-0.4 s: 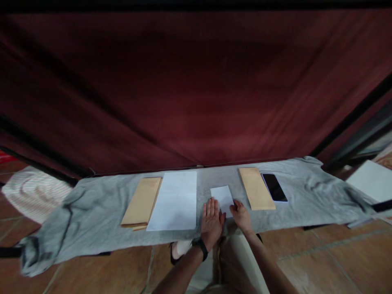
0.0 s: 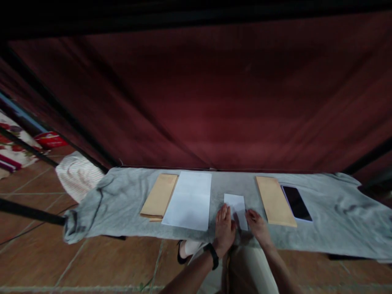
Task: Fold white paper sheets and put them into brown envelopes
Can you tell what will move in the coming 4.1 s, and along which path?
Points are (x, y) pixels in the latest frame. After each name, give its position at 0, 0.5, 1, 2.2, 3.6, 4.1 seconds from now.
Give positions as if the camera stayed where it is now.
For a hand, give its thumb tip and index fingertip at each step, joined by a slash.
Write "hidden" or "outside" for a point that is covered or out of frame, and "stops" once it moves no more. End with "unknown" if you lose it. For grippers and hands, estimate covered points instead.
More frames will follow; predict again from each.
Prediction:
folded white paper: (236, 211) (243, 210) stops
brown envelope: (160, 195) (160, 195) (162, 193) (207, 211) (234, 246) (231, 244)
left hand: (230, 224)/(230, 207) (194, 197)/(189, 188) (159, 199)/(149, 198) unknown
right hand: (247, 214)/(245, 213) (250, 217)/(250, 220) (250, 219)/(250, 220) (239, 227)/(236, 218) (251, 254)/(249, 255) (256, 251)/(253, 252)

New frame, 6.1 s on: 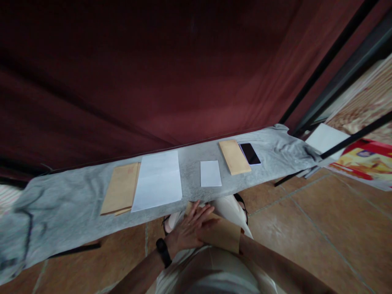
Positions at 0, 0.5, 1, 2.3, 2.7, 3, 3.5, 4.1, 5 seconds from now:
folded white paper: (211, 173) (211, 173) (211, 173) (211, 173) (211, 173) (210, 173) (209, 173) (214, 173) (214, 191)
brown envelope: (212, 229) (209, 223) (196, 208) (174, 186) (175, 185) (174, 184) (173, 184) stops
left hand: (206, 242)/(220, 222) (205, 231)/(219, 214) (192, 216)/(205, 198) (181, 195)/(186, 172) (180, 194)/(184, 172) (180, 192)/(182, 169) (180, 194)/(182, 170) (203, 202)/(200, 191) (196, 209)/(208, 191)

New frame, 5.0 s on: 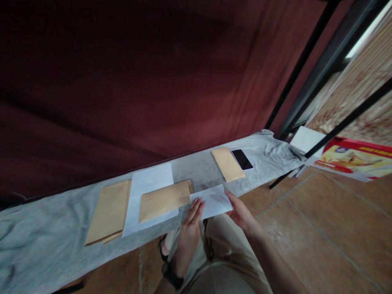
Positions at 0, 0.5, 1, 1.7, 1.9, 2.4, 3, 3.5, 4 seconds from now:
folded white paper: (211, 202) (212, 207) (216, 198) (215, 189) (215, 188) (205, 192) (200, 192) (199, 192) hidden
brown envelope: (165, 201) (165, 201) (165, 201) (166, 199) (167, 199) (167, 200) (168, 200) (173, 199) (179, 198)
left hand: (194, 223)/(205, 202) (203, 218)/(188, 197) (193, 214)/(186, 194) (182, 211)/(181, 182) (182, 209)/(180, 180) (182, 210)/(181, 182) (183, 210)/(183, 182) (187, 210)/(186, 182) (191, 210)/(192, 182)
right hand: (224, 193)/(217, 196) (221, 203)/(219, 201) (225, 196)/(224, 195) (223, 189)/(222, 189) (222, 188)/(221, 187) (213, 190)/(211, 190) (204, 192)/(206, 195) (201, 192)/(200, 197) (198, 196)/(197, 200)

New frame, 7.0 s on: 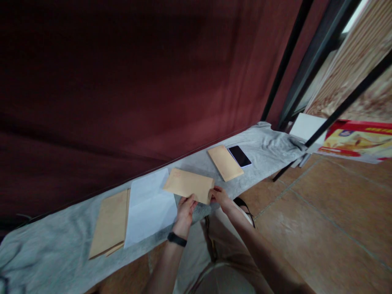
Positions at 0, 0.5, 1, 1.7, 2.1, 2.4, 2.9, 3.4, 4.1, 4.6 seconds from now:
left hand: (195, 197)/(191, 196) (202, 194)/(199, 196) (198, 190)/(198, 185) (198, 183)/(191, 175) (199, 182)/(191, 174) (198, 182)/(191, 174) (206, 192)/(206, 181) (201, 191)/(201, 180) (189, 185)/(183, 177) (206, 197)/(207, 186)
right hand: (209, 190)/(209, 191) (215, 186)/(215, 176) (211, 193)/(207, 184) (211, 194)/(207, 185) (211, 195)/(207, 185) (210, 195)/(207, 185) (210, 195)/(207, 185) (205, 196)/(198, 189) (207, 200)/(208, 187) (211, 203)/(210, 189)

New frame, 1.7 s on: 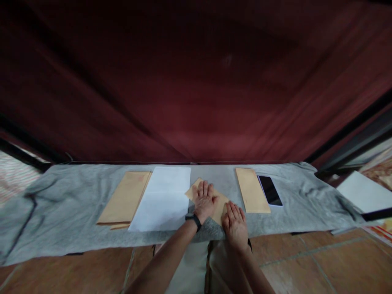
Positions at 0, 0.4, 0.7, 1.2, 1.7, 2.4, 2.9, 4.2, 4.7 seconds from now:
brown envelope: (211, 202) (211, 202) (210, 201) (210, 200) (210, 200) (210, 203) (210, 200) (218, 195) (217, 196)
left hand: (217, 198)/(211, 186) (218, 198)/(212, 185) (216, 196)/(211, 184) (223, 212)/(226, 200) (216, 207)/(220, 196) (207, 195)/(203, 184) (221, 217)/(224, 206) (214, 226)/(222, 216) (215, 224)/(219, 220)
right hand: (227, 218)/(226, 205) (226, 217)/(226, 205) (226, 218)/(226, 205) (226, 218)/(225, 205) (220, 215)/(215, 204) (221, 222)/(227, 208) (225, 227)/(228, 211) (232, 212)/(235, 218) (239, 221)/(236, 214)

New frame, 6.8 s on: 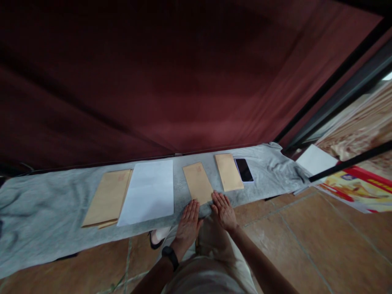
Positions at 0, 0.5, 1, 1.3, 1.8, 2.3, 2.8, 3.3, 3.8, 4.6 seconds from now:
left hand: (199, 219)/(200, 204) (195, 222)/(199, 205) (198, 221)/(199, 205) (199, 221)/(200, 204) (194, 222)/(199, 205) (200, 211)/(201, 202) (201, 174)/(204, 165) (207, 188)/(212, 179) (211, 201)/(214, 189) (203, 218)/(205, 201)
right hand: (214, 207)/(212, 195) (197, 211)/(197, 197) (199, 187)/(199, 177) (195, 177)/(195, 168) (200, 192)/(201, 182) (204, 211)/(201, 199) (206, 210)/(203, 198) (206, 211)/(203, 199) (205, 211)/(203, 203) (210, 206)/(208, 195)

